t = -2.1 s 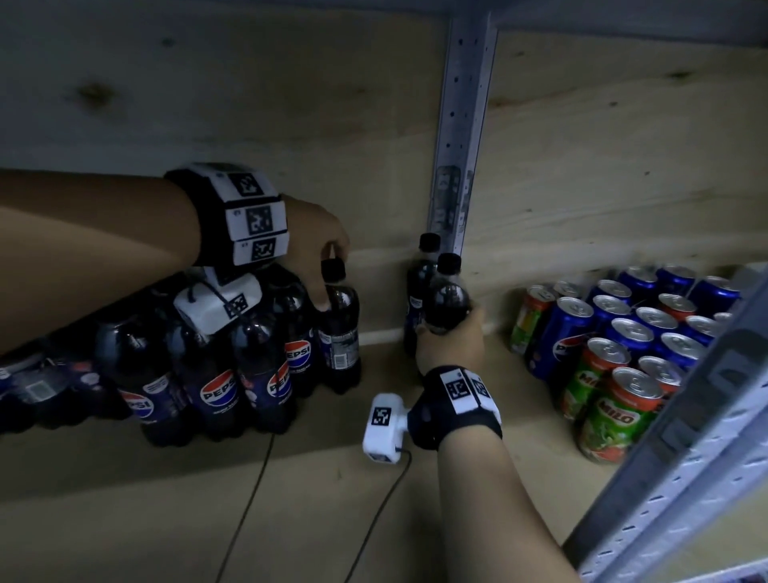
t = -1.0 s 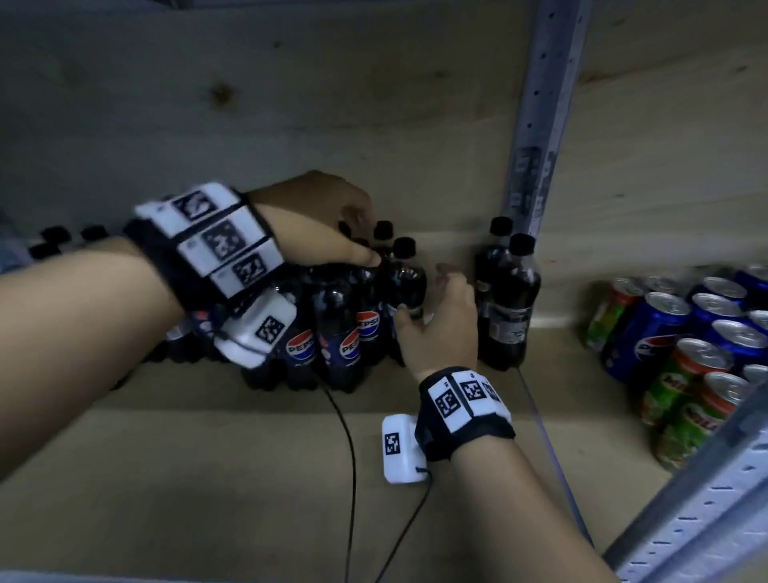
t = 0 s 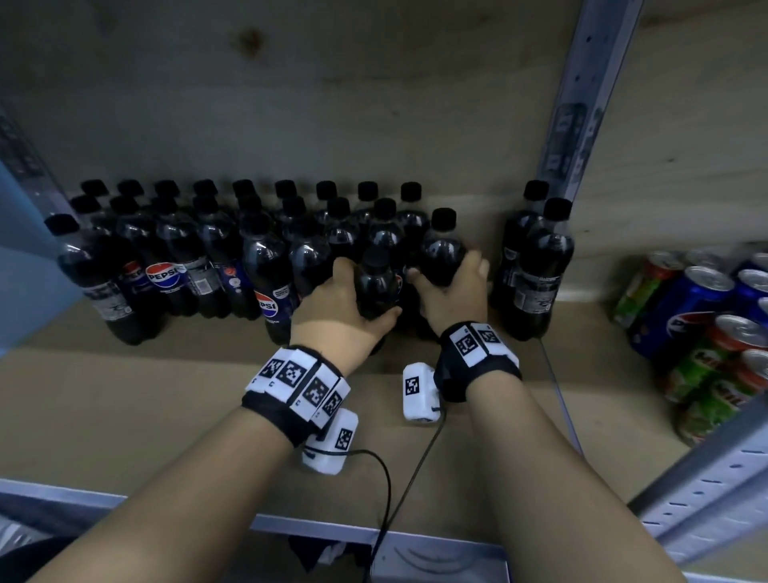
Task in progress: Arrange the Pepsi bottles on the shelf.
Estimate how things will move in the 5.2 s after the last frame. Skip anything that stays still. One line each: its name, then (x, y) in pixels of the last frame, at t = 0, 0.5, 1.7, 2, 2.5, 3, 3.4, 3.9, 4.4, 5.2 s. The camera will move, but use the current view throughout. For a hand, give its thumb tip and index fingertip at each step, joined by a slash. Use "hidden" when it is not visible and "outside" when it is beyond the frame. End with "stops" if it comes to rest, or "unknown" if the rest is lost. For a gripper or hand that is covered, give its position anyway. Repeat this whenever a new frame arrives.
Pepsi bottle with black cap: (439, 264) (526, 298) (554, 300) (558, 296) (554, 293) (547, 296) (544, 289) stops
Pepsi bottle with black cap: (377, 295) (423, 290) (483, 237) (483, 237) (483, 236) (471, 235) stops
Pepsi bottle with black cap: (270, 279) (270, 279) (270, 279) (270, 279) (270, 279) (270, 279) (270, 279) (267, 279) (271, 276) (394, 314)
Pepsi bottle with black cap: (311, 264) (311, 264) (311, 264) (311, 264) (311, 264) (311, 264) (311, 264) (297, 280) (311, 281) (523, 346)
left hand: (397, 308)/(355, 279) (450, 295)/(404, 261) (485, 267)/(458, 228) (483, 271)/(456, 227) (481, 271)/(458, 224) (428, 339)/(420, 307) (282, 314)/(264, 282) (281, 297)/(258, 271) (285, 285)/(266, 271) (407, 329)/(390, 303)
right hand: (415, 269)/(451, 262) (492, 296)/(546, 281) (522, 320)/(576, 290) (522, 310)/(583, 282) (524, 309)/(581, 286) (499, 335)/(563, 306) (399, 347)/(428, 305) (298, 311)/(332, 266) (297, 299)/(333, 271) (491, 343)/(534, 337)

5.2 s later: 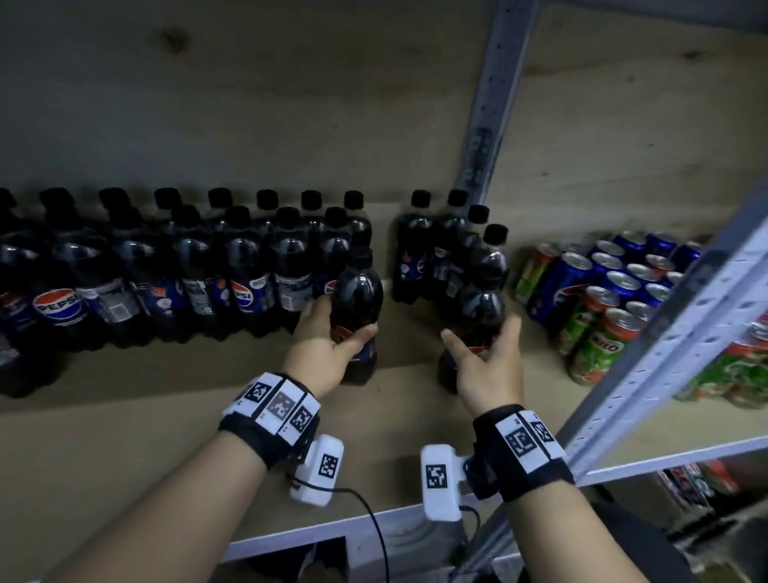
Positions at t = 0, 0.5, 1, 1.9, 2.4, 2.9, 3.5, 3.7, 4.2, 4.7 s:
Pepsi bottle with black cap: (356, 315) (422, 271) (429, 260) stops
Pepsi bottle with black cap: (475, 327) (500, 313) (498, 307) (509, 313) stops
Pepsi bottle with black cap: (332, 255) (332, 255) (332, 255) (332, 255) (332, 255) (332, 255) (341, 273) (365, 292) (422, 340) (424, 343)
Pepsi bottle with black cap: (292, 270) (292, 270) (292, 270) (292, 270) (292, 270) (292, 270) (285, 268) (290, 265) (344, 292) (363, 314)
left hand: (372, 327)/(347, 305) (444, 281)/(411, 272) (442, 291)/(414, 268) (420, 317)/(397, 283) (312, 355)/(286, 318) (270, 312)/(242, 286) (310, 315)/(267, 278) (319, 309)/(273, 276) (316, 305)/(301, 294) (314, 315)/(314, 300)
right hand: (447, 329)/(479, 319) (472, 313)/(512, 301) (474, 309)/(518, 294) (483, 314)/(541, 295) (411, 372)/(437, 314) (329, 301)/(356, 271) (327, 285)/(360, 259) (350, 301)/(390, 274) (404, 343)/(443, 313) (405, 344)/(445, 314)

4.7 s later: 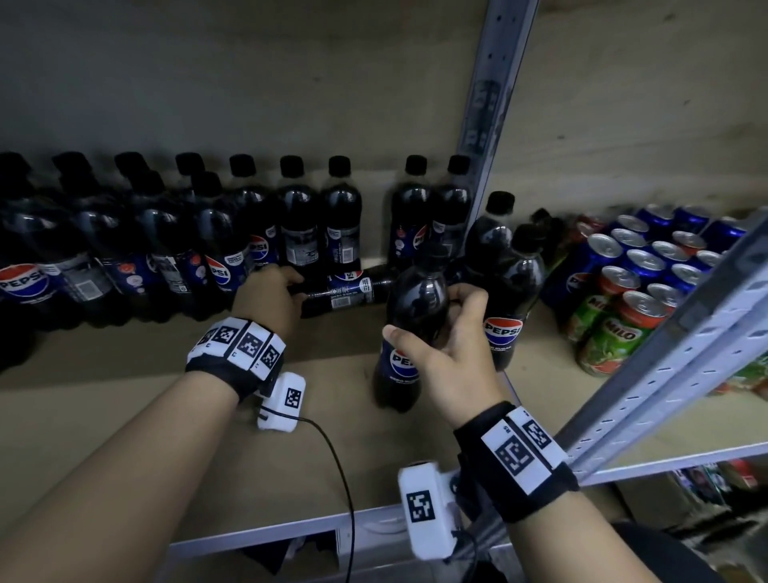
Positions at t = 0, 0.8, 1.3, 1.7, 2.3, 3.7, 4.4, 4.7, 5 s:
Pepsi bottle with black cap: (485, 246) (485, 246) (485, 246) (485, 246) (485, 246) (485, 246) (485, 246) (484, 270) (439, 276)
Pepsi bottle with black cap: (510, 298) (510, 298) (510, 298) (510, 298) (510, 298) (510, 304) (335, 327) stops
Pepsi bottle with black cap: (412, 328) (401, 326) (404, 325) (402, 325) (400, 326) (296, 323) (228, 317) stops
Pepsi bottle with black cap: (348, 295) (348, 295) (365, 287) (324, 253) (300, 274) stops
left hand: (299, 295)/(299, 278) (308, 297)/(303, 294) (365, 308)/(354, 282) (337, 287)/(305, 254) (315, 297)/(281, 263) (311, 343)/(285, 298) (247, 330)/(211, 293) (250, 332)/(213, 292) (253, 329)/(216, 294)
right hand: (390, 330)/(437, 296) (375, 334)/(419, 289) (375, 337)/(408, 287) (374, 337)/(406, 288) (375, 340)/(407, 290) (472, 318)/(535, 304) (361, 361)/(399, 314) (435, 298)/(509, 277) (416, 305)/(454, 275)

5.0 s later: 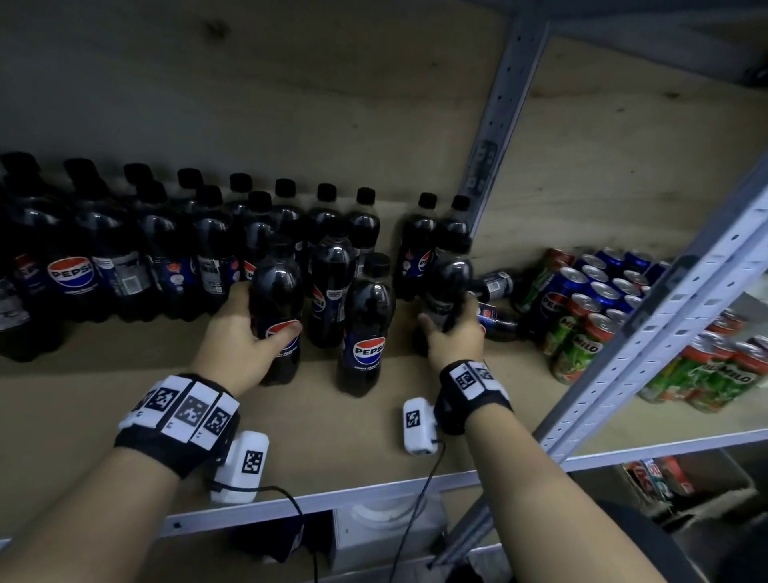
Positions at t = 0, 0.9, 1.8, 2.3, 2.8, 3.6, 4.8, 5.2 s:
Pepsi bottle with black cap: (490, 287) (490, 287) (473, 293) (463, 295) (459, 285) (447, 259) (463, 237) (463, 237)
Pepsi bottle with black cap: (445, 292) (404, 272) (404, 272) (404, 272) (404, 272) (404, 272) (479, 280) (488, 268)
Pepsi bottle with black cap: (490, 320) (450, 304) (416, 228) (416, 254) stops
Pepsi bottle with black cap: (366, 326) (366, 326) (366, 326) (366, 326) (366, 326) (366, 326) (434, 290) (449, 271)
Pepsi bottle with black cap: (277, 313) (270, 305) (269, 309) (273, 305) (278, 302) (275, 307) (294, 293) (294, 293)
left hand: (297, 324)/(265, 294) (295, 331)/(277, 291) (294, 335)/(280, 290) (294, 338)/(280, 293) (295, 337)/(281, 290) (295, 346)/(275, 300) (443, 333)/(414, 302) (380, 323)/(365, 295)
right hand: (425, 316)/(456, 292) (469, 321)/(492, 302) (415, 244)/(426, 222) (477, 275)/(496, 285) (475, 279)/(481, 284) (410, 309)/(434, 287) (456, 307)/(478, 285) (424, 320)/(460, 303)

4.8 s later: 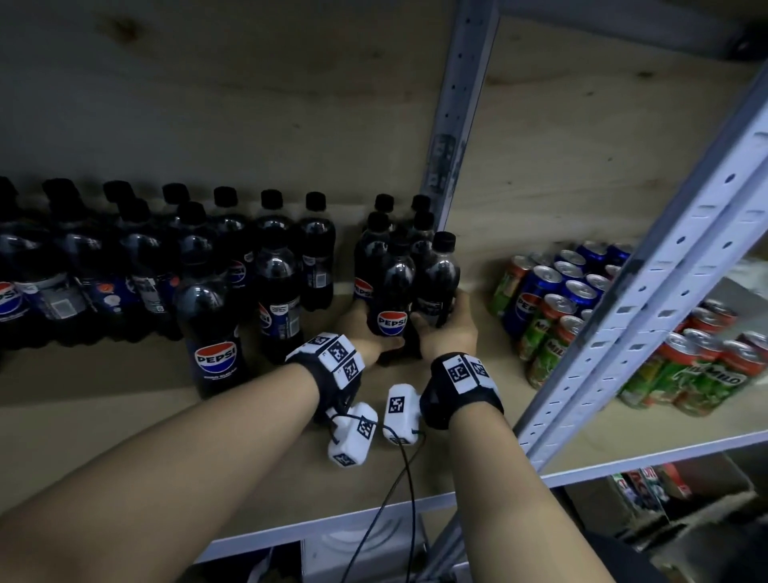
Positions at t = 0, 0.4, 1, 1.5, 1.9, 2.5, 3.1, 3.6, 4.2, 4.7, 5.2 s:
Pepsi bottle with black cap: (392, 298) (371, 292) stops
Pepsi bottle with black cap: (209, 325) (209, 325) (210, 330) (377, 339) (402, 334) (393, 322) stops
Pepsi bottle with black cap: (278, 298) (278, 298) (283, 301) (454, 332) (458, 324) (453, 326) (453, 326) (453, 326) (453, 326) (453, 326) hidden
Pepsi bottle with black cap: (316, 252) (316, 252) (316, 252) (316, 252) (316, 252) (316, 252) (320, 239) (343, 363) (480, 358) (470, 378) (470, 378)
Pepsi bottle with black cap: (196, 240) (196, 240) (196, 240) (196, 240) (196, 240) (199, 250) (203, 258) (252, 310) (416, 381) stops
Pepsi bottle with black cap: (151, 272) (151, 272) (151, 272) (151, 272) (151, 272) (151, 272) (151, 272) (151, 272) (151, 272) (151, 272) (128, 276)
left hand: (404, 344)/(375, 310) (312, 343)/(295, 313) (242, 361)/(214, 319) (393, 376)/(376, 326) (409, 383)/(391, 332) (319, 229)/(306, 196) (228, 274)/(180, 238) (275, 304)/(231, 260) (439, 386)/(414, 325) (294, 379)/(273, 323) (147, 253)/(115, 204)
right hand: (417, 315)/(440, 291) (371, 334)/(411, 313) (271, 322)/(300, 275) (432, 346)/(483, 317) (438, 351)/(492, 314) (337, 373)/(351, 343) (299, 260)/(327, 251) (315, 386)/(357, 336) (452, 378)/(516, 352) (348, 496)/(375, 445) (235, 219)/(277, 183)

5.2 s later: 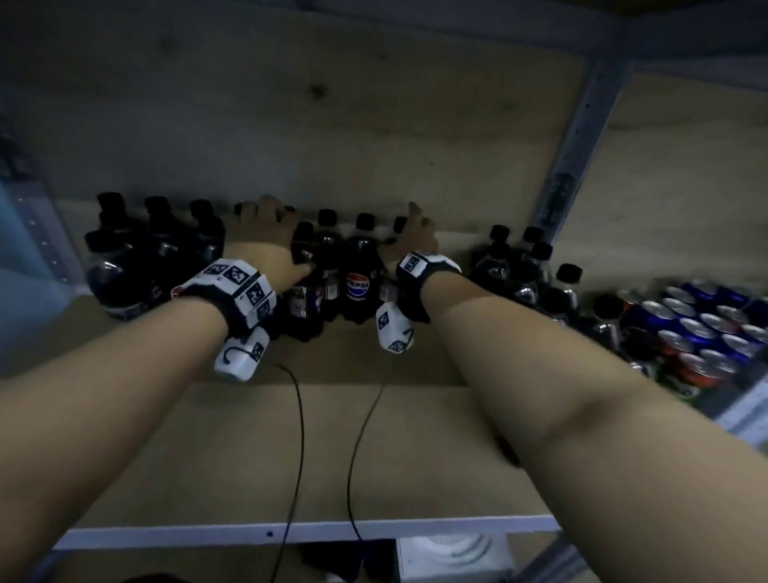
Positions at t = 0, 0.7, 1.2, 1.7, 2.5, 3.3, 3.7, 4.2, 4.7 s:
Pepsi bottle with black cap: (400, 246) (453, 267) hidden hidden (464, 244) stops
Pepsi bottle with black cap: (304, 286) (416, 298) (462, 290) (460, 277) stops
Pepsi bottle with black cap: (360, 270) (360, 270) (360, 270) (360, 270) (364, 270) (445, 321) (478, 333) (481, 336) (477, 355)
Pepsi bottle with black cap: (328, 258) (328, 258) (328, 258) (328, 258) (331, 266) (386, 306) (455, 305) (459, 307) (453, 324)
left hand: (316, 268)/(293, 226) (428, 295)/(414, 247) (473, 293)/(463, 246) (372, 245)/(356, 223) (336, 267)/(330, 212) (390, 309)/(378, 276) (456, 333)/(458, 290) (459, 324)/(455, 281) (274, 296)/(245, 276)
right hand: (375, 242)/(408, 213) (444, 240)/(461, 231) unknown

